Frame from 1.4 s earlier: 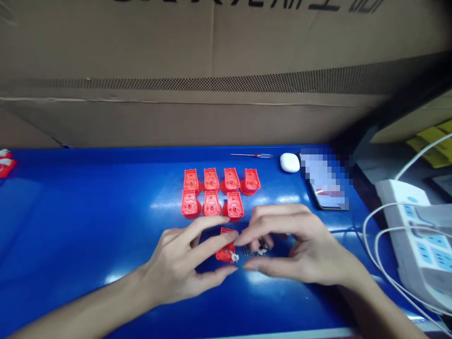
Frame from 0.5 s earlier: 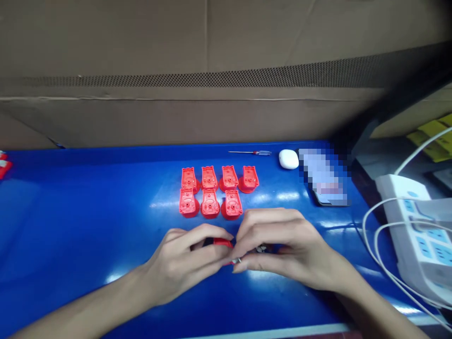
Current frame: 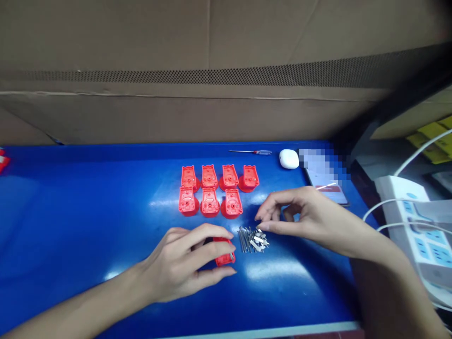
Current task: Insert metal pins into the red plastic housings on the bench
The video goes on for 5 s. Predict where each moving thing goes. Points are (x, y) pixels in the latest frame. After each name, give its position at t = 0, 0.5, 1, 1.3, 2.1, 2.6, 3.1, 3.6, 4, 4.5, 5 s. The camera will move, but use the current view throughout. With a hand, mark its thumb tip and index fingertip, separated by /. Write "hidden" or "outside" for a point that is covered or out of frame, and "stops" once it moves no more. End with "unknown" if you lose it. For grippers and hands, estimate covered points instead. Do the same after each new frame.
small flat silver metal piece: (258, 229) (258, 227) (254, 220) (255, 224) (256, 227) (257, 227) (257, 227) (256, 227) hidden hidden hidden
left hand: (231, 269)/(233, 253) (230, 266)/(233, 251) (229, 264)/(233, 251) (229, 263)/(234, 251) (229, 263)/(233, 252) (228, 264)/(233, 251) (228, 264)/(233, 252) (228, 263)/(233, 251) (227, 263)/(232, 250) (228, 266)/(230, 243) (227, 263)/(231, 241)
right hand: (260, 230)/(260, 226) (258, 227)/(260, 226) (257, 221)/(260, 223) (263, 225)/(261, 228) (263, 228)/(265, 232) (263, 228)/(265, 233) (264, 228)/(266, 233) (262, 228)/(265, 232) (260, 218)/(263, 225) (233, 277)/(235, 257) (235, 257)/(233, 262)

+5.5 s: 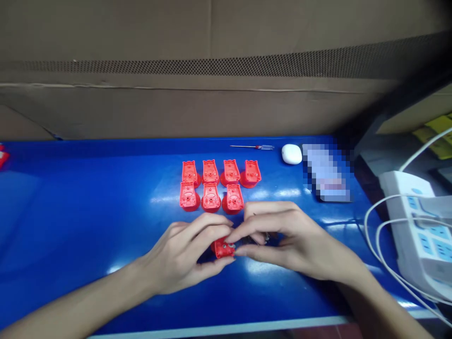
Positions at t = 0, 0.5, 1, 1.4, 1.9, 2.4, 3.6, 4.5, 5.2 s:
left hand: (227, 258)/(232, 236) (227, 259)/(231, 236) (228, 259)/(231, 236) (228, 259)/(232, 235) (228, 258)/(231, 235) (227, 258)/(232, 235) (228, 258)/(232, 227) (226, 256)/(227, 216) (226, 255)/(223, 210)
right hand: (238, 257)/(229, 248) (236, 255)/(234, 251) (234, 260)/(231, 250) (233, 255)/(234, 252) (240, 249)/(229, 258) (232, 259)/(234, 250) (233, 250)/(231, 249) (233, 248)/(230, 248) (233, 242)/(224, 238)

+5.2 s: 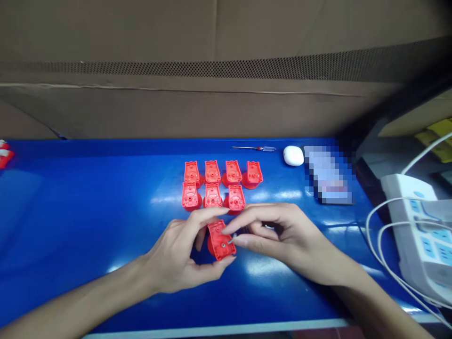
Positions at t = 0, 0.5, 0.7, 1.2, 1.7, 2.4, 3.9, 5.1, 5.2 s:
thin metal pin: (231, 241) (227, 244) (228, 245) (229, 244) (230, 243) (229, 244) (249, 230) hidden hidden
left hand: (228, 255)/(226, 211) (230, 261)/(224, 211) (230, 261)/(225, 210) (230, 261)/(225, 209) (230, 262)/(225, 210) (230, 261)/(225, 209) (228, 254)/(232, 230) stops
right hand: (236, 242)/(226, 238) (229, 242)/(239, 242) (231, 240)/(240, 244) (231, 238)/(246, 245) (235, 241)/(254, 253) (237, 244)/(245, 255) (255, 232)/(256, 232) (248, 234)/(248, 238) (247, 233)/(247, 237)

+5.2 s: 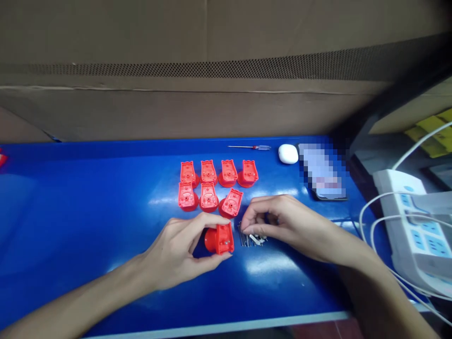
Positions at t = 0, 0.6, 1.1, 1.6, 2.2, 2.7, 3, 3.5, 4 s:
thin metal pin: hidden (238, 221) (225, 243) (229, 242) (227, 242) hidden hidden hidden hidden
right hand: (243, 231)/(244, 235) (242, 224)/(241, 224) (229, 248)/(231, 246) (241, 244)/(242, 252) (235, 245)/(234, 248) (255, 226)/(258, 232) (253, 227)/(255, 234) (254, 220)/(255, 227) (253, 223)/(255, 230)

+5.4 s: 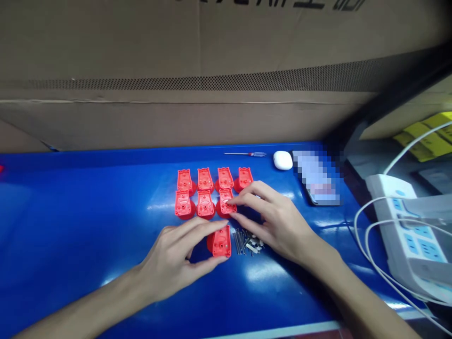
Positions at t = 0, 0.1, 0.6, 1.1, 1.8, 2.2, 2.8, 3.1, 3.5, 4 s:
red plastic housing: (220, 242) (220, 242) (222, 243) (238, 238) (247, 206) (246, 204) (247, 204) stops
red plastic housing: (184, 205) (184, 205) (184, 205) (184, 205) (184, 205) (183, 204) (179, 225) (209, 250) (221, 240) (215, 243)
left hand: (221, 254)/(226, 225) (220, 253)/(224, 225) (214, 252)/(204, 240) (213, 254)/(210, 239) (180, 218)/(165, 199) (187, 219)/(171, 193) (184, 236)/(171, 212) (206, 259)/(207, 235) (216, 250)/(218, 229) (209, 251)/(212, 231)
right hand: (236, 215)/(230, 206) (237, 215)/(231, 206) (226, 260)/(218, 228) (244, 253)/(234, 219) (249, 214)/(244, 199) (249, 211)/(244, 197) (251, 211)/(243, 198) (252, 218)/(247, 207) (240, 254)/(237, 234) (242, 259)/(240, 238)

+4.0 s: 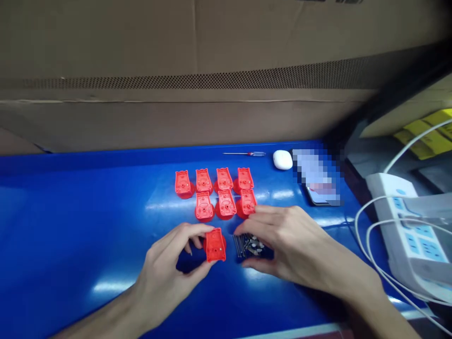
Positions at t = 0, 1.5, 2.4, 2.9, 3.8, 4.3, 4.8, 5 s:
thin metal pin: hidden hidden hidden (234, 245) (220, 274) (229, 254) (224, 239) (224, 239)
left hand: (208, 254)/(211, 234) (210, 253)/(210, 230) (209, 252)/(211, 230) (211, 253)/(211, 228) (214, 269)/(218, 284) (213, 262)/(214, 237) (214, 256)/(215, 222) (214, 254)/(215, 231)
right hand: (242, 262)/(240, 240) (238, 257)/(243, 246) (239, 255)/(242, 240) (237, 258)/(234, 238) (229, 289)/(218, 273) (238, 265)/(233, 261) (230, 242)/(229, 238) (229, 246)/(227, 244)

